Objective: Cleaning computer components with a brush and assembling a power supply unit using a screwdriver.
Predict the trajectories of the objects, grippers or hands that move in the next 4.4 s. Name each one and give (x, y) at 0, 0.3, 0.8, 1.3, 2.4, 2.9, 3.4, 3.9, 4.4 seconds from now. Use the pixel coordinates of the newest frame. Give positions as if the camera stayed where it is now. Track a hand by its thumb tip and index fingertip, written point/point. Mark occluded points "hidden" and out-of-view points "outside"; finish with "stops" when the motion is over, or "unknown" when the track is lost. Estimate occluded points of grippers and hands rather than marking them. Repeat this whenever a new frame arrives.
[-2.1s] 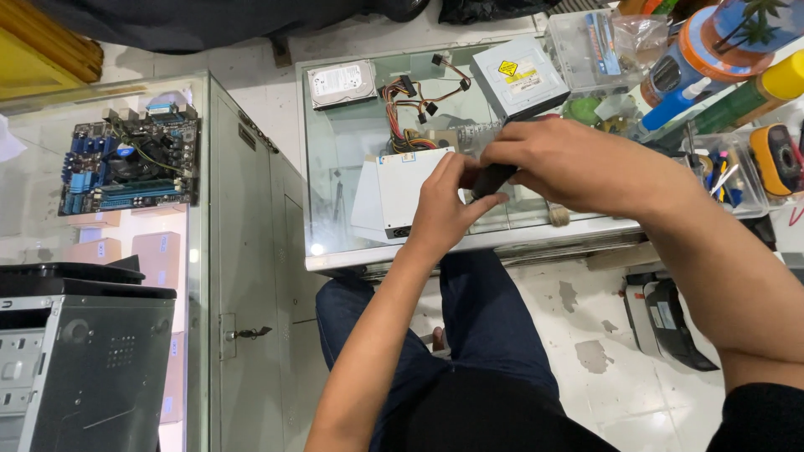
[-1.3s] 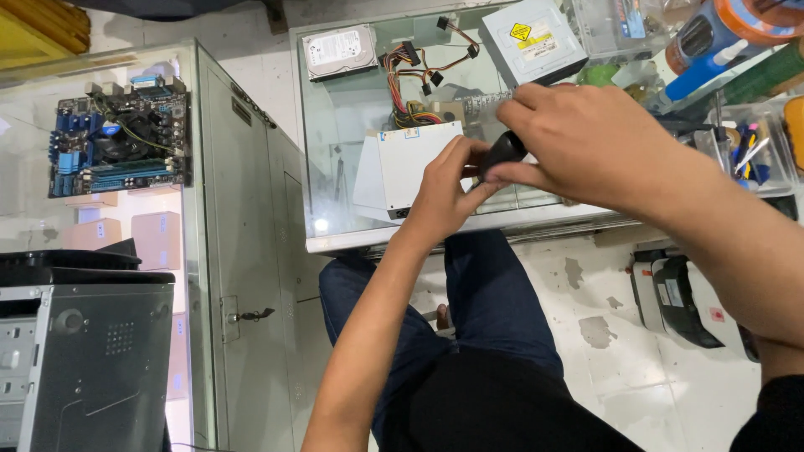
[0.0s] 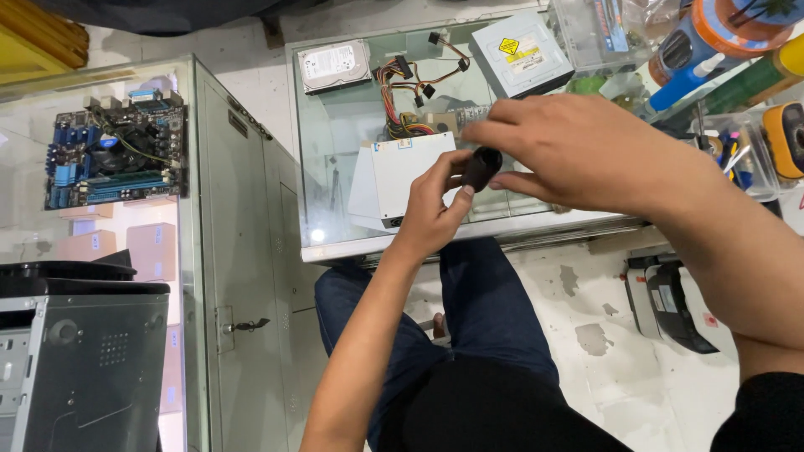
black-handled screwdriver: (480, 169) (480, 175) (486, 167) (482, 177) (481, 176) (471, 187) (475, 189) (601, 186) (658, 242)
left hand: (467, 186)/(476, 157) (490, 193)/(472, 164) (480, 188)/(480, 158) (483, 188)/(487, 162) (485, 196)/(479, 171) (441, 232)/(446, 206) (444, 228)/(449, 208) (449, 236)/(458, 209) (531, 162)/(526, 147)
right hand: (493, 181)/(484, 151) (464, 178)/(520, 152) (482, 181)/(501, 144) (497, 185)/(492, 162) (481, 196)/(495, 157) (501, 179)/(483, 177) (498, 190)/(491, 184) (631, 198)/(626, 184) (675, 266)/(679, 251)

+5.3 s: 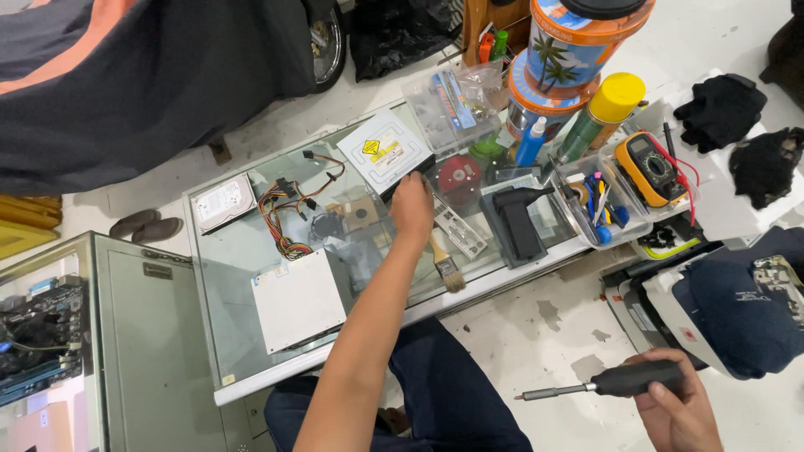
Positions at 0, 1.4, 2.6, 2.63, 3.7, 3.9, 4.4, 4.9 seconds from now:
black-handled screwdriver: (609, 383) (379, 380) (268, 258) (264, 260) (200, 268) (199, 272) (189, 268) (187, 262)
left hand: (418, 189)/(423, 190) (231, 436)/(228, 429) (257, 289)/(252, 274) (257, 288)/(253, 273) (253, 291)/(254, 278) (255, 285)/(256, 277) (253, 286)/(251, 278) (219, 271)/(188, 257)
right hand: (653, 378)/(648, 354) (400, 385)/(424, 348) (272, 246)/(283, 225) (268, 246)/(278, 225) (199, 269)/(187, 246) (199, 273)/(185, 250) (185, 276)/(181, 251) (179, 279)/(157, 248)

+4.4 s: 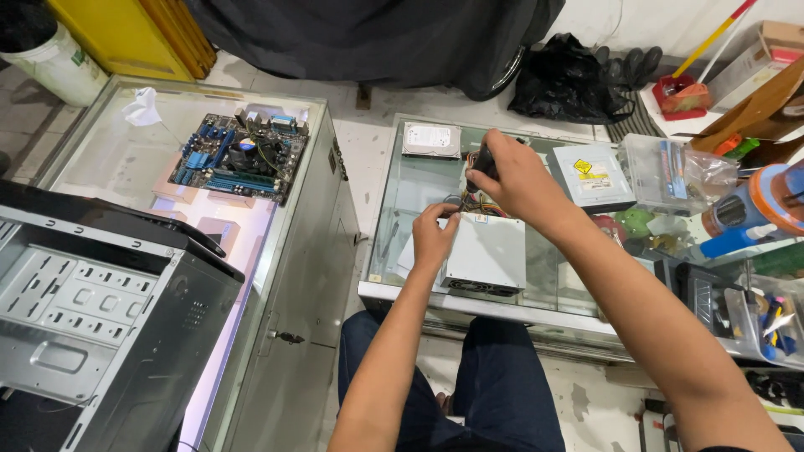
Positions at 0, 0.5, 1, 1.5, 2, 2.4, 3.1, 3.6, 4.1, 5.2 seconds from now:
left hand: (457, 215)/(459, 208) (490, 186)/(478, 161) (483, 189)/(463, 166) (484, 186)/(467, 163) (454, 216)/(454, 208) (457, 214)/(457, 207) (456, 213)/(457, 208) (458, 214)/(458, 205) (488, 185)/(474, 166) (520, 248)/(496, 203)
right hand: (473, 174)/(487, 154) (480, 173)/(485, 141) (470, 172)/(467, 151) (476, 167)/(476, 149) (482, 178)/(466, 161) (484, 172)/(478, 153) (484, 173)/(478, 154) (477, 176)/(486, 156) (483, 179)/(484, 154) (484, 175)/(478, 154)

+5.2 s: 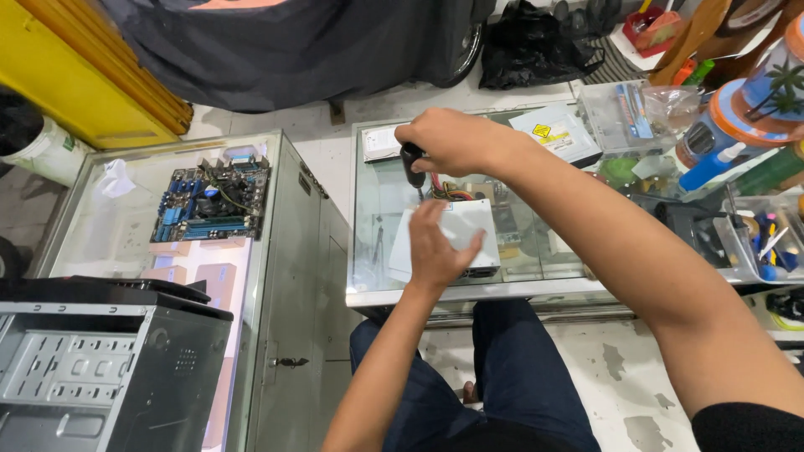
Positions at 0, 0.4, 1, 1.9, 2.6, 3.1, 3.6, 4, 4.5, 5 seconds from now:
black-handled screwdriver: (413, 168) (417, 166) (414, 167) (414, 174) (422, 177) (415, 176) (418, 186) (418, 186) (416, 180) (417, 180)
left hand: (479, 228)/(442, 190) (488, 271)/(481, 182) (497, 271)/(493, 187) (497, 272)/(490, 189) (497, 270)/(491, 188) (498, 271)/(491, 190) (498, 272)/(486, 199) (500, 272)/(489, 197) stops
right hand: (419, 167)/(409, 148) (423, 166)/(413, 147) (418, 170)/(409, 149) (414, 174)/(405, 156) (434, 179)/(407, 151) (415, 167)/(404, 150) (414, 168)/(396, 153) (418, 170)/(401, 157) (423, 174)/(404, 160) (413, 169)/(412, 159)

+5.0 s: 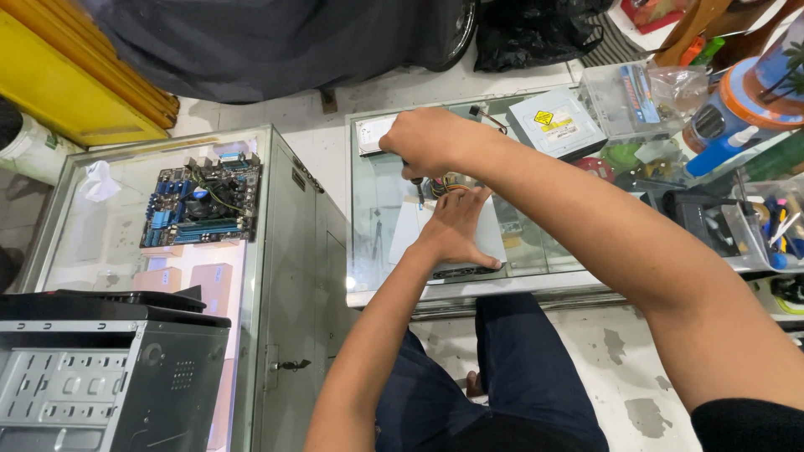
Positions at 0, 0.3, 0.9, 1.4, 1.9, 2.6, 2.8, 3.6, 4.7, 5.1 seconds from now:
left hand: (503, 270)/(493, 189) (503, 270)/(493, 189) (504, 269)/(492, 193) (504, 270)/(493, 190) (504, 270)/(496, 190) (439, 227)/(422, 201) (439, 226)/(425, 202) (439, 226)/(426, 202) (440, 226)/(427, 203) (434, 223)/(425, 202)
right hand: (412, 168)/(410, 157) (415, 172)/(407, 153) (419, 175)/(405, 154) (414, 169)/(415, 157) (406, 163)/(411, 145) (415, 171)/(403, 156) (406, 171)/(405, 148) (418, 177)/(408, 150) (419, 172)/(423, 155) (430, 167)/(418, 159)

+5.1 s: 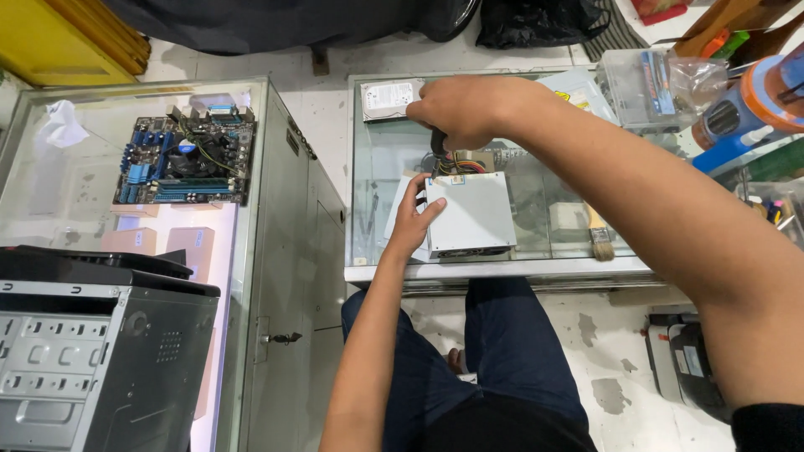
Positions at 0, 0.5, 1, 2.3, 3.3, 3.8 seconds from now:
black-handled screwdriver: (437, 146) (445, 141) (440, 143) (494, 267) (460, 254) (461, 279)
black screwdriver bit holder insert: hidden hidden hidden hidden (497, 305) (523, 292)
left hand: (443, 200)/(434, 177) (442, 200)/(434, 177) (442, 201)/(433, 177) (485, 242)/(501, 224) (442, 230)/(454, 205) (475, 257)/(466, 234)
right hand: (453, 138)/(439, 129) (465, 129)/(442, 126) (451, 135)/(445, 124) (524, 299)/(504, 284) (493, 312)/(499, 293) (526, 309)/(537, 293)

